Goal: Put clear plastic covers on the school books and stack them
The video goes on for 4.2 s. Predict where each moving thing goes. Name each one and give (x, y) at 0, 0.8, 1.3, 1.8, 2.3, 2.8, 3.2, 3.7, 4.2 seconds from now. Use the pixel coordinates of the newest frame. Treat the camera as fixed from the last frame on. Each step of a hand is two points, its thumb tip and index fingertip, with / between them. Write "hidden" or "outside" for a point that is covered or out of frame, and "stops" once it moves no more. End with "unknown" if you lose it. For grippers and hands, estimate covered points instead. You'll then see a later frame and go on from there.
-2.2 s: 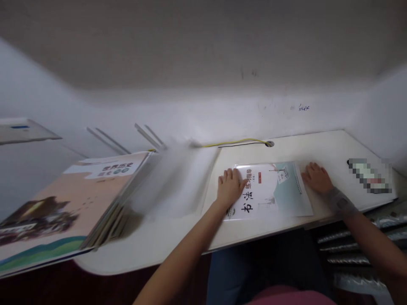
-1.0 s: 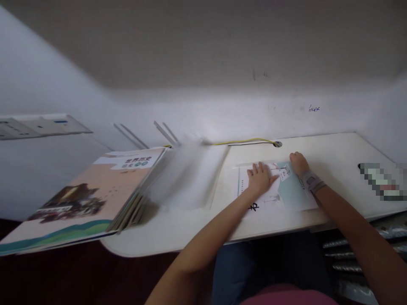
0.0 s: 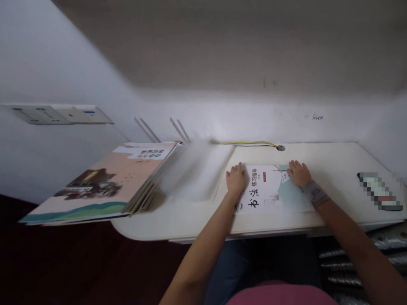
white and teal calligraphy book in clear cover: (272, 187) (271, 185) (271, 184) (312, 157) (324, 152) stops
clear plastic book cover: hidden hidden hidden hidden hidden (202, 172) (244, 172) (272, 179) (267, 187)
left hand: (243, 171)/(241, 163) (244, 163)/(240, 169) unknown
right hand: (289, 169)/(289, 163) (294, 161)/(297, 167) (286, 194)/(286, 180) (313, 178)/(316, 169) (311, 183)/(311, 177) (312, 184)/(312, 179) (254, 206)/(270, 181) (319, 199)/(310, 189) (313, 216)/(305, 208)

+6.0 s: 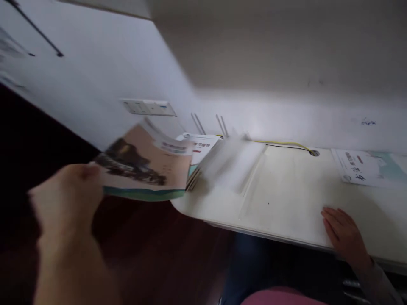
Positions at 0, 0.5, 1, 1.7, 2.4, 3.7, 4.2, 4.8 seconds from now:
clear plastic book cover: (293, 196) (293, 196) (293, 196) (286, 190) (280, 193) (283, 192) stops
peach world history book: hidden (277, 158) (326, 195) (329, 194) (267, 186) (270, 187) (273, 188) (273, 189)
right hand: (326, 223)/(321, 215) (309, 236)/(305, 208) (347, 217)/(345, 212) (344, 215)/(344, 209) (259, 202)/(257, 186) (252, 208)/(253, 190) (260, 211)/(263, 189) (261, 210)/(266, 191)

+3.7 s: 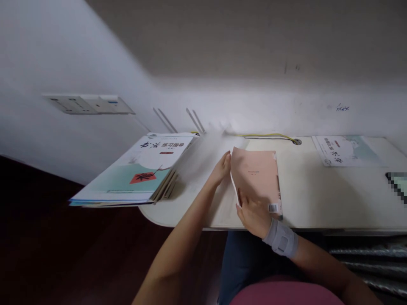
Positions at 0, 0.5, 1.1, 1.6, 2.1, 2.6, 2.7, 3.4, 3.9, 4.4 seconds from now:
peach world history book: (256, 182) (260, 182) (259, 183) (252, 184) (251, 184) (255, 181) (257, 182) (263, 180) (270, 183) (272, 183)
left hand: (233, 157)/(235, 155) (232, 175)/(237, 168) (233, 168)/(235, 160) (222, 171)/(227, 166) (228, 178)/(229, 178) (224, 164)/(237, 156) (238, 166)/(247, 157) (292, 197)/(287, 178) (311, 208)/(310, 193) (317, 206)/(313, 190)
right hand: (239, 206)/(239, 188) (248, 208)/(249, 185) (249, 207)/(252, 186) (234, 222)/(234, 205) (240, 221)/(240, 210) (250, 217)/(251, 209) (252, 215)/(255, 202) (311, 206)/(309, 192) (318, 205)/(317, 192) (327, 201)/(322, 186)

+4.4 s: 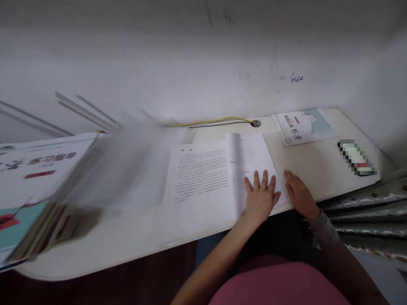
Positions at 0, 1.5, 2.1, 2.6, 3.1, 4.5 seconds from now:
peach world history book: (229, 180) (230, 181) (229, 179) (231, 179) (234, 178) (238, 181)
left hand: (279, 193)/(275, 177) (269, 154)/(269, 140) (278, 206)/(272, 182) (284, 204)/(280, 177) (282, 203)/(271, 174) (182, 199)/(172, 182)
right hand: (288, 186)/(283, 171) (282, 190)/(277, 180) (287, 185)/(288, 170) (286, 185)/(289, 169) (286, 186)/(289, 168) (255, 210)/(260, 188)

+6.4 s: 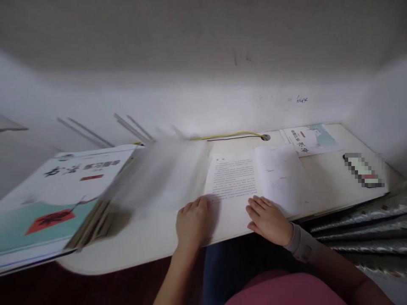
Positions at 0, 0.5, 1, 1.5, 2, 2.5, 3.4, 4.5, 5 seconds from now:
peach world history book: (258, 189) (259, 187) (259, 187) (257, 188) (289, 178) (284, 181) (281, 181) (268, 187) (269, 184)
left hand: (207, 205)/(207, 207) (206, 193)/(203, 198) (206, 200)/(207, 197) (215, 197)/(217, 199) (299, 174)/(299, 177) (266, 200)/(258, 186) (269, 202)/(259, 187) (230, 201)/(224, 185) (230, 203)/(231, 188)
right hand: (248, 227)/(246, 209) (249, 224)/(245, 209) (250, 224)/(246, 209) (250, 225)/(245, 210) (324, 166)/(296, 165) (309, 178)/(305, 169) (297, 183)/(289, 171) (232, 222)/(230, 204) (233, 180)/(228, 173)

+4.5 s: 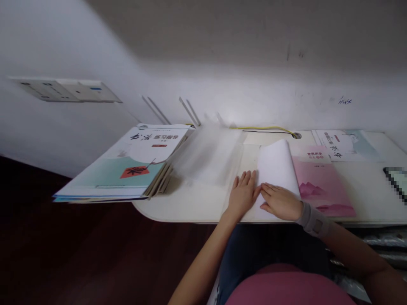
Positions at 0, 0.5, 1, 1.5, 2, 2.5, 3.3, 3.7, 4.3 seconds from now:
peach world history book: (297, 182) (297, 180) (296, 181) (296, 181) (294, 179) (291, 178) (286, 178) stops
left hand: (259, 187)/(255, 172) (258, 189)/(260, 177) (264, 189)/(262, 178) (262, 189)/(262, 178) (254, 188)/(257, 173) (291, 203)/(280, 181) (292, 199)/(278, 178) (288, 198)/(270, 180) (295, 197)/(284, 176)
right hand: (261, 206)/(259, 190) (263, 170)/(258, 162) (257, 160)/(257, 150) (266, 166)/(263, 156) (280, 196)/(283, 174) (290, 189)/(292, 171) (288, 195)/(284, 179) (292, 194)/(292, 180) (295, 195)/(292, 180)

